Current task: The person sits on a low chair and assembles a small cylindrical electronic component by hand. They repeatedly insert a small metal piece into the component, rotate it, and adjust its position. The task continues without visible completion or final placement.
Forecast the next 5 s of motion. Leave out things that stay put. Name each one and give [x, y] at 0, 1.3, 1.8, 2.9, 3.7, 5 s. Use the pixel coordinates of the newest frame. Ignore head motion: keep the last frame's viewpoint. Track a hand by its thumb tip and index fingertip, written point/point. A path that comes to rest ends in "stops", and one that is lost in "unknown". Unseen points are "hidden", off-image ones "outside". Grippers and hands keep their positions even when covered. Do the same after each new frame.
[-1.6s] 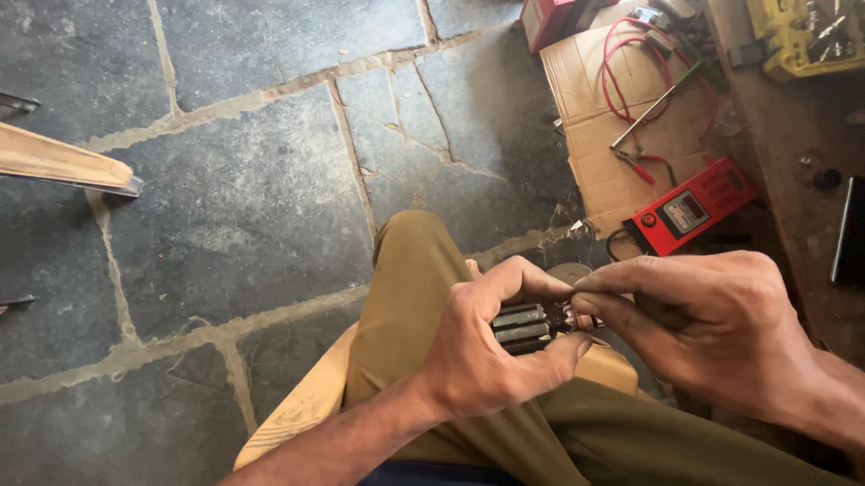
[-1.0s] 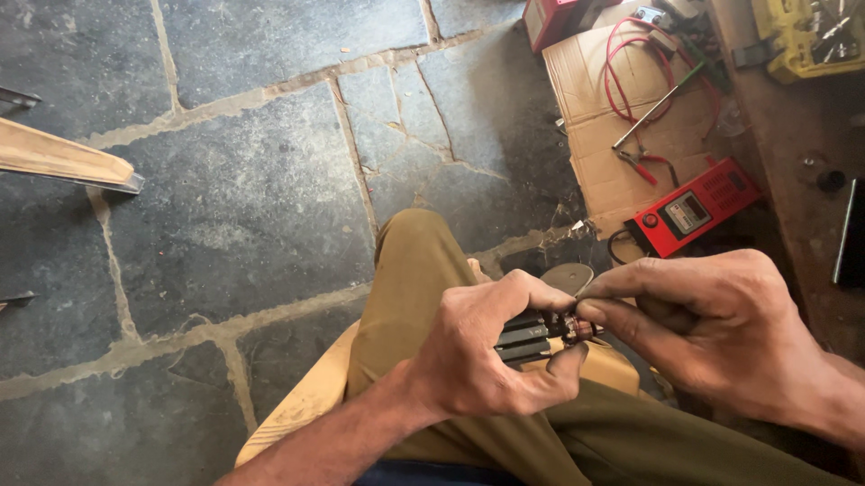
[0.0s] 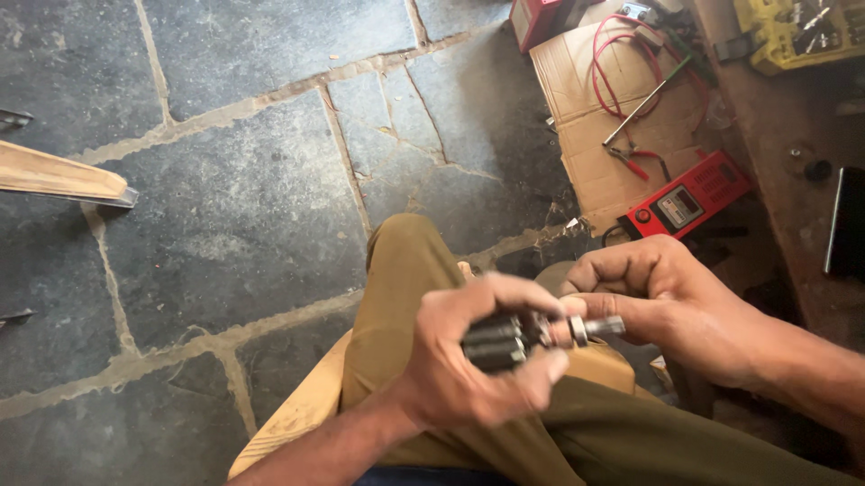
small motor armature with metal shaft: [524, 337] [527, 338] [530, 343] [505, 278] [499, 276] [518, 284]
left hand: [556, 352]/[546, 311] [576, 369]/[562, 310] [577, 376]/[568, 313] [487, 249]/[520, 263] [484, 246]/[512, 264] [518, 266]/[536, 272]
right hand: [577, 313]/[574, 319] [616, 368]/[576, 337] [621, 366]/[579, 344] [584, 315]/[544, 281] [567, 326]/[534, 264] [567, 324]/[551, 291]

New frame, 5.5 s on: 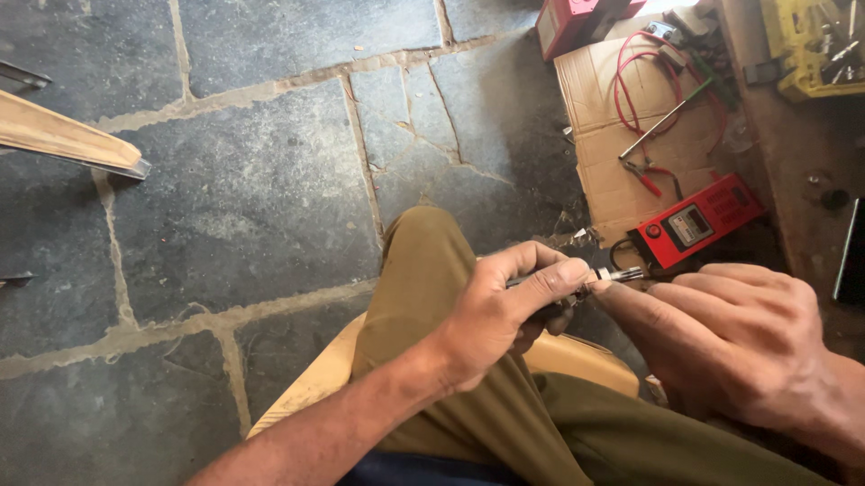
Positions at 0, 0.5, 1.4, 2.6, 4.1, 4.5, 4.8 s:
small motor armature with metal shaft: [561, 286] [562, 297] [556, 297] [581, 335] [561, 292] [559, 304] [562, 305]
left hand: [572, 268]/[582, 287] [577, 266]/[581, 290] [600, 331]/[593, 282] [600, 358]/[588, 305] [572, 279]/[587, 295] [562, 264]/[576, 297] [567, 266]/[575, 302]
right hand: [649, 325]/[609, 278] [628, 305]/[626, 272] [631, 318]/[613, 280] [639, 316]/[639, 288] [645, 338]/[607, 284] [644, 336]/[596, 275] [642, 330]/[599, 277]

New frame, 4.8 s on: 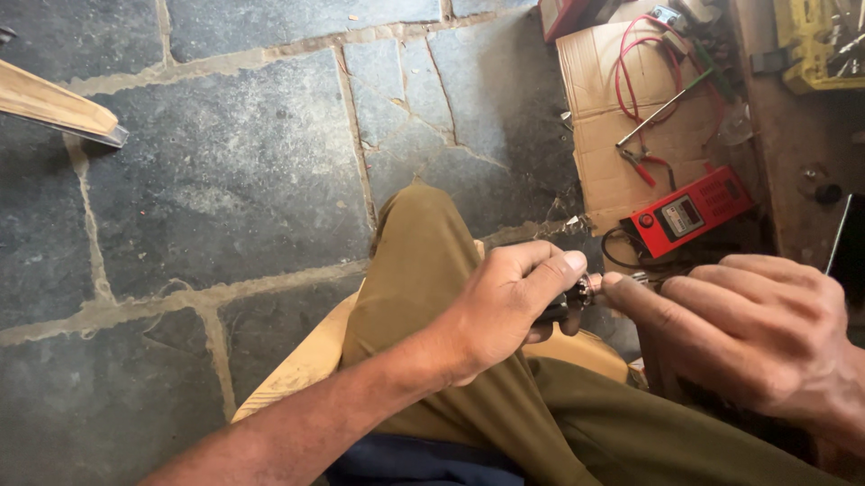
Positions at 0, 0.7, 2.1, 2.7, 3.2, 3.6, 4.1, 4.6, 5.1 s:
small motor armature with metal shaft: [568, 296] [570, 308] [585, 336] [563, 264] [559, 278] [558, 294] [557, 299] [559, 303] [563, 303]
left hand: [575, 256]/[580, 293] [599, 327]/[591, 288] [611, 351]/[611, 298] [557, 260]/[572, 253] [562, 266]/[571, 271] [570, 270]/[587, 285] [566, 267]/[579, 288] [568, 268]/[583, 290] [580, 268]/[589, 291]
right hand: [650, 324]/[611, 268] [660, 328]/[628, 281] [632, 313]/[627, 295] [605, 292]/[599, 291] [610, 320]/[598, 287] [647, 300]/[609, 272] [631, 301]/[611, 276] [634, 304]/[607, 269] [622, 305]/[610, 276]

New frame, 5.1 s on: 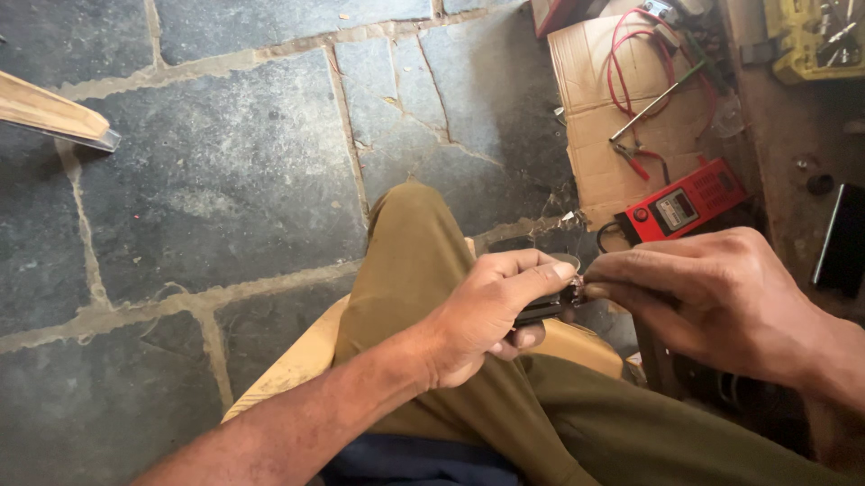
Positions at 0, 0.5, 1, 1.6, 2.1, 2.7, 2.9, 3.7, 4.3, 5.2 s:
small motor armature with metal shaft: [547, 300] [540, 302] [549, 316] [554, 325] [556, 329] [547, 313] [533, 268] [535, 274] [515, 261] [520, 261]
left hand: [563, 264]/[573, 288] [577, 326]/[565, 304] [580, 333]/[571, 297] [579, 341]/[570, 276] [580, 344]/[566, 295] [585, 331]/[583, 294] [530, 252]/[543, 253] [538, 252]/[549, 271] [514, 234]/[530, 246] [516, 241]/[533, 247]
right hand: [605, 301]/[593, 272] [598, 317]/[585, 292] [613, 315]/[593, 291] [606, 314]/[609, 307] [605, 314]/[608, 306] [597, 292]/[583, 300] [580, 278]/[555, 273] [575, 304]/[571, 279] [569, 299]/[558, 252] [582, 294]/[554, 263]

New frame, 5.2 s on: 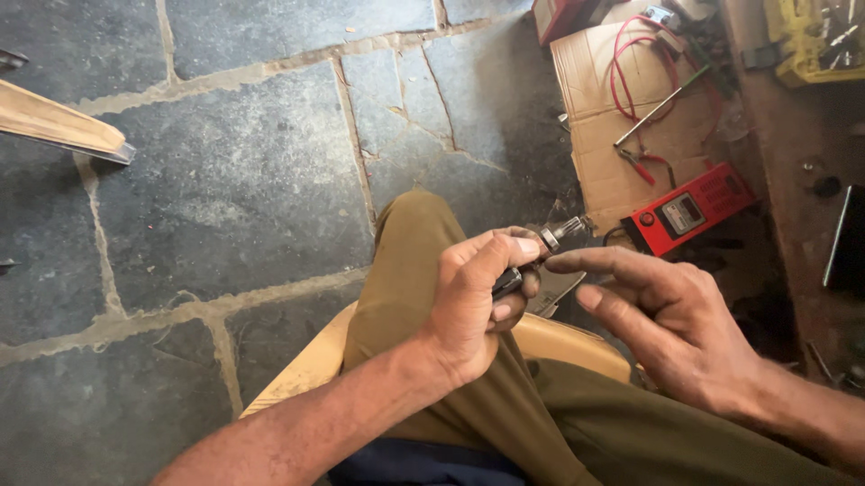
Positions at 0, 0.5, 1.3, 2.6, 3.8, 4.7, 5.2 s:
small motor armature with metal shaft: [524, 265] [521, 263] [547, 279] [542, 285] [539, 298] [563, 347] [565, 349]
left hand: [521, 245]/[537, 251] [521, 242]/[534, 245] [553, 263]/[560, 269] [591, 309]/[577, 269] [546, 315]/[528, 290] [562, 358]/[550, 326] [567, 372]/[552, 339]
right hand: [586, 297]/[558, 267] [584, 296]/[563, 269] [595, 310]/[582, 278] [591, 279]/[585, 268] [576, 286]/[578, 270] [611, 336]/[596, 290] [624, 350]/[600, 302]

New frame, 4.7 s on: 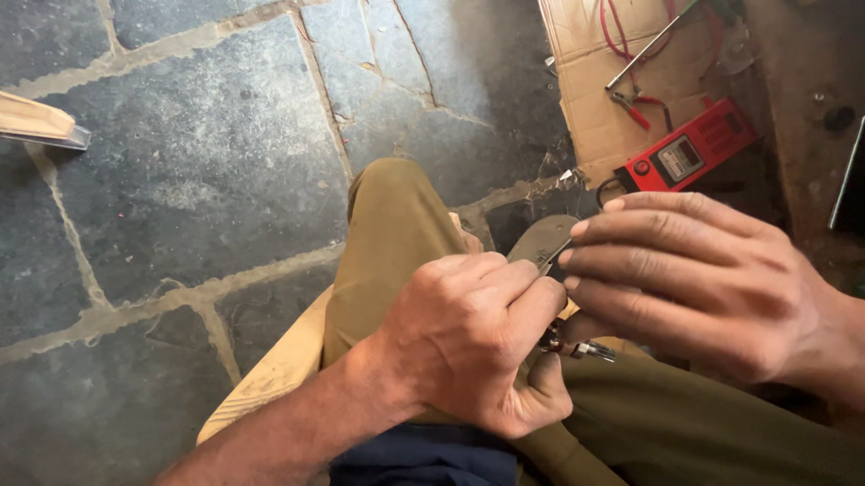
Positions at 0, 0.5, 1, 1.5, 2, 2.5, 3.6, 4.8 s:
small motor armature with metal shaft: [547, 337] [549, 340] [548, 341] [532, 298] [540, 297] [504, 241] [492, 237] [493, 234]
left hand: [547, 349]/[531, 317] [553, 365]/[534, 330] [557, 362]/[533, 328] [536, 318]/[525, 290] [539, 319]/[524, 291] [507, 240]/[522, 247] [481, 197]/[511, 204] [481, 199]/[510, 199]
right hand: [600, 323]/[581, 273] [614, 339]/[587, 287] [606, 335]/[584, 290] [596, 241]/[556, 218] [571, 273]/[572, 259] [559, 244]/[544, 229] [564, 256]/[539, 206] [563, 241]/[540, 211]

